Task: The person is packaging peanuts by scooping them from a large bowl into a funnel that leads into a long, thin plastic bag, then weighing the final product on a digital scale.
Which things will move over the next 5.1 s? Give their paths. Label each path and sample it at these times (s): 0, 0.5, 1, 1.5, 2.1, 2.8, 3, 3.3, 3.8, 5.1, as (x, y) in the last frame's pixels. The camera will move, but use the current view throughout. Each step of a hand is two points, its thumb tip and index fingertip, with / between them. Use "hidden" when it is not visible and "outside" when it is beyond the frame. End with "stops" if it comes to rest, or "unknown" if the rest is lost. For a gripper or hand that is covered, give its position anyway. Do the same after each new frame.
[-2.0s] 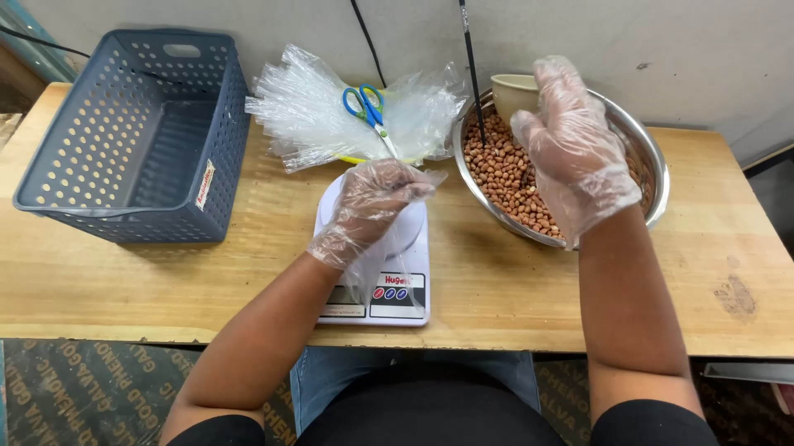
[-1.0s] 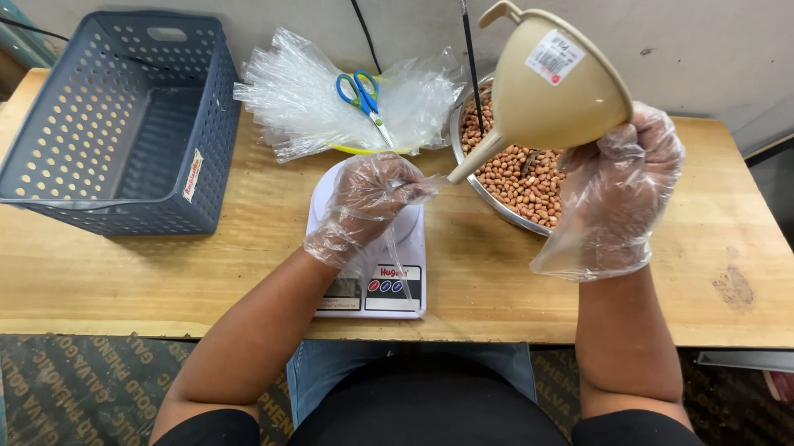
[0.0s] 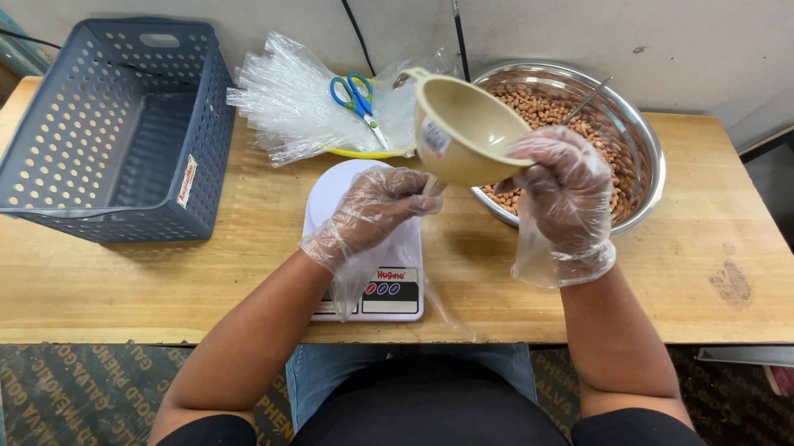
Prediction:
beige plastic funnel: (465, 131) (452, 128) (418, 125) (415, 123) (415, 125) (416, 126) (418, 128) (416, 128) (415, 127) (413, 122)
long thin clear plastic bag: (428, 279) (441, 260) (438, 231) (436, 231) (439, 229) (436, 227) (439, 227) (438, 225) (437, 224) (434, 220)
long metal spoon: (578, 109) (578, 109) (658, 135) (641, 78) (595, 75) (619, 88) (607, 98) (605, 80) (628, 85) (590, 145)
left hand: (443, 198)/(439, 184) (438, 200)/(442, 175) (430, 192)/(427, 166) (427, 189)/(426, 164) (430, 190)/(427, 166) (428, 177)/(426, 151) (433, 188)/(419, 161) (426, 191)/(423, 170) (427, 184)/(422, 155) (425, 177)/(421, 148)
right hand: (517, 166)/(506, 157) (567, 129)/(590, 71) (713, 116)/(707, 100) (736, 36)/(726, 36) (665, 40)/(673, 33) (663, 48)/(654, 45) (658, 55)/(650, 48) (661, 35)/(660, 31) (672, 33)/(659, 41) (636, 124)/(641, 85)

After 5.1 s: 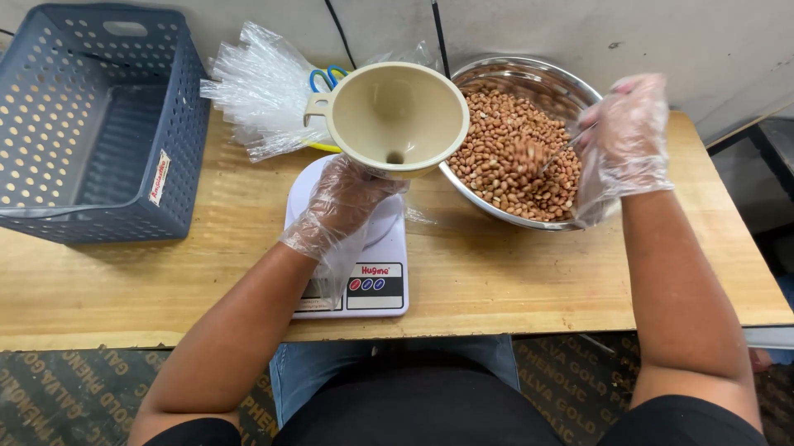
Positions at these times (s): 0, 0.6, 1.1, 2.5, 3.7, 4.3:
long metal spoon: (571, 142) (589, 99) (588, 125) (525, 153) (569, 98) (596, 126)
right hand: (613, 121)/(618, 84) (689, 45)/(659, 43) (640, 87)/(644, 75) (538, 120)/(536, 110) (624, 52)/(654, 36) (646, 86)/(642, 83)

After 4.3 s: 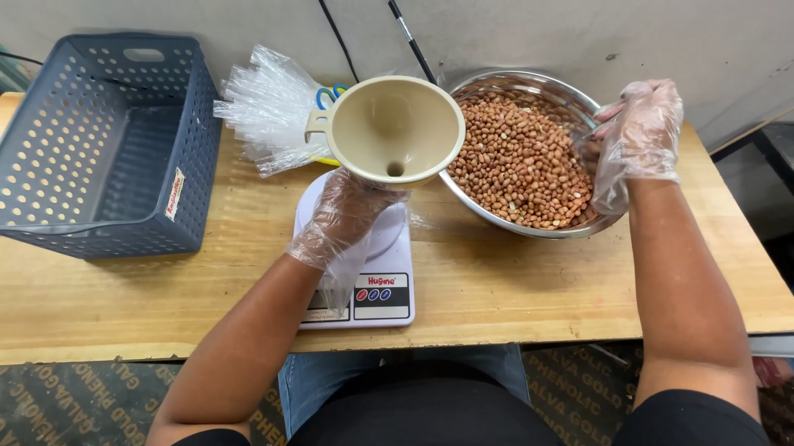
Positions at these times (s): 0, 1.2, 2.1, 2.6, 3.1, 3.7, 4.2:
long metal spoon: (592, 134) (552, 94) (534, 103) (533, 82) (540, 102) (537, 88) (545, 95)
right hand: (639, 94)/(635, 91) (593, 72)/(589, 68) (582, 70)/(575, 69) (573, 67)/(571, 67) (585, 79)/(577, 84) (599, 65)/(575, 69) (588, 72)/(584, 72)

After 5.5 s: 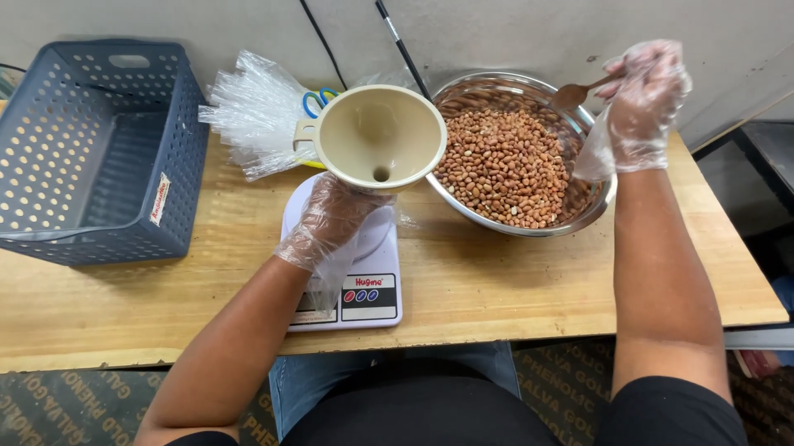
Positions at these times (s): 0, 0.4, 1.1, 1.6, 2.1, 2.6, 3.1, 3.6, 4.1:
long metal spoon: (598, 83) (598, 105) (584, 165) (515, 188) (558, 115) (498, 139) (590, 158) (549, 165) (557, 157)
left hand: (397, 193)/(380, 154) (398, 192)/(381, 158) (400, 195)/(376, 145) (395, 195)/(378, 151) (397, 195)/(377, 149) (396, 199)/(376, 151) (396, 195)/(392, 166) (397, 200)/(386, 166) (399, 197)/(385, 161)
right hand: (665, 54)/(637, 60) (653, 87)/(633, 83) (660, 103)/(639, 118) (537, 130)/(531, 145) (635, 46)/(620, 73) (539, 78)/(528, 90) (648, 106)/(642, 97) (581, 125)/(574, 126) (595, 127)/(591, 123)

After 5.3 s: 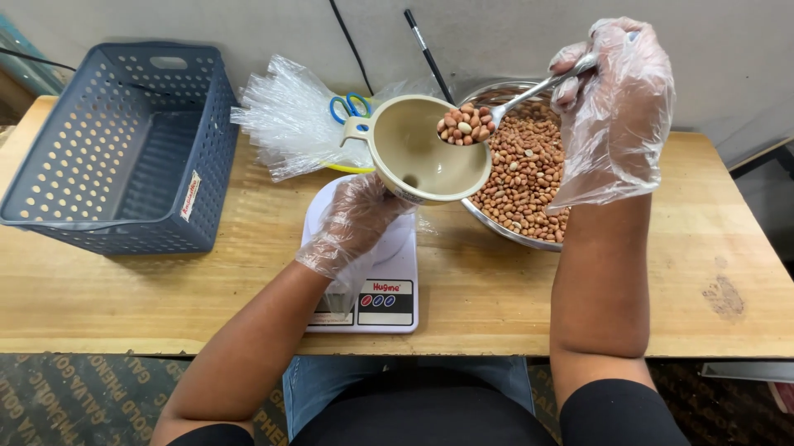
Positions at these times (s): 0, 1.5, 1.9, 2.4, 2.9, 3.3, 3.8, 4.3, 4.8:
beige plastic funnel: (426, 150) (470, 103) (470, 100) (457, 88) (454, 23) (445, 29) (422, 26) (401, 27) (400, 29)
long thin clear plastic bag: (424, 223) (430, 242) (434, 240) (425, 225) (430, 207) (415, 184) (411, 181) (412, 183) (407, 188)
long metal spoon: (521, 98) (561, 78) (574, 70) (584, 44) outside (520, 90) (509, 92) (507, 118) (574, 80)
left hand: (420, 194)/(417, 178) (449, 173)/(458, 160) (458, 170)/(454, 171) (451, 165)/(459, 148) (451, 121)/(463, 96) (427, 107)/(442, 98) (428, 94)/(440, 89) (416, 90)/(435, 83) (414, 85)/(409, 118)
right hand: (603, 34)/(602, 38) (701, 16)/(682, 28) (746, 16)/(710, 38) (749, 34)/(705, 37) outside (616, 24)/(618, 38) (597, 26)/(599, 37) (593, 46)/(590, 54) (696, 13)/(692, 29)

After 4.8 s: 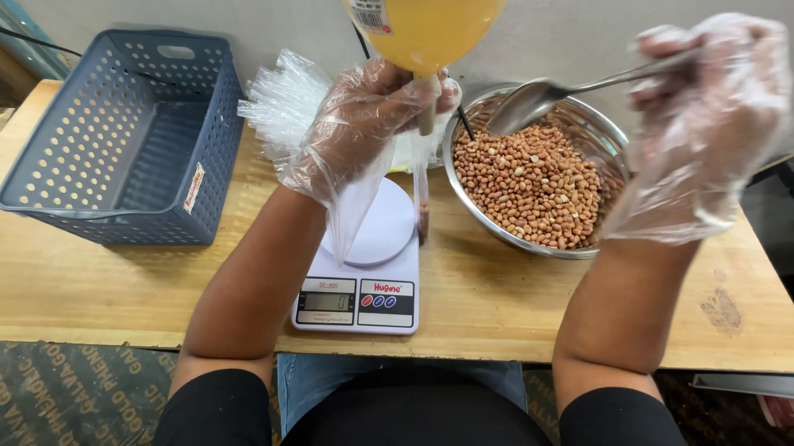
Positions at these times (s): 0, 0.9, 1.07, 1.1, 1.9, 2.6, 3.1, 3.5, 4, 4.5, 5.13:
beige plastic funnel: (423, 25) (439, 42) (440, 45) (439, 44) (470, 96) (479, 83) (468, 41) (427, 25) (403, 24) (406, 23) (417, 25)
long thin clear plastic bag: (421, 186) (418, 193) (420, 193) (420, 194) (426, 206) (427, 209) (426, 195) (415, 198) (411, 185) (415, 184) (415, 177)
long metal spoon: (589, 85) (579, 167) (581, 164) (582, 162) (617, 111) (559, 57) (741, 12) (522, 117) (602, 120) (529, 147) (511, 133)
left hand: (435, 82)/(426, 115) (436, 96)/(424, 122) (436, 97)/(428, 114) (436, 97)/(431, 111) (440, 144)/(441, 141) (462, 142)/(466, 131) (455, 128)/(470, 106) (433, 99)/(451, 88) (410, 73)/(427, 72) (414, 74)/(427, 73) (423, 88)/(432, 81)
right hand: (717, 23)/(711, 39) (620, 138)/(598, 147) (618, 136)/(601, 143) (619, 136)/(602, 141) (691, 90)/(657, 94) (674, 32)/(665, 35) (776, 50)/(786, 8) (620, 57)/(627, 63) (655, 54)/(647, 60) (551, 117)/(535, 120) (535, 102)/(536, 74)

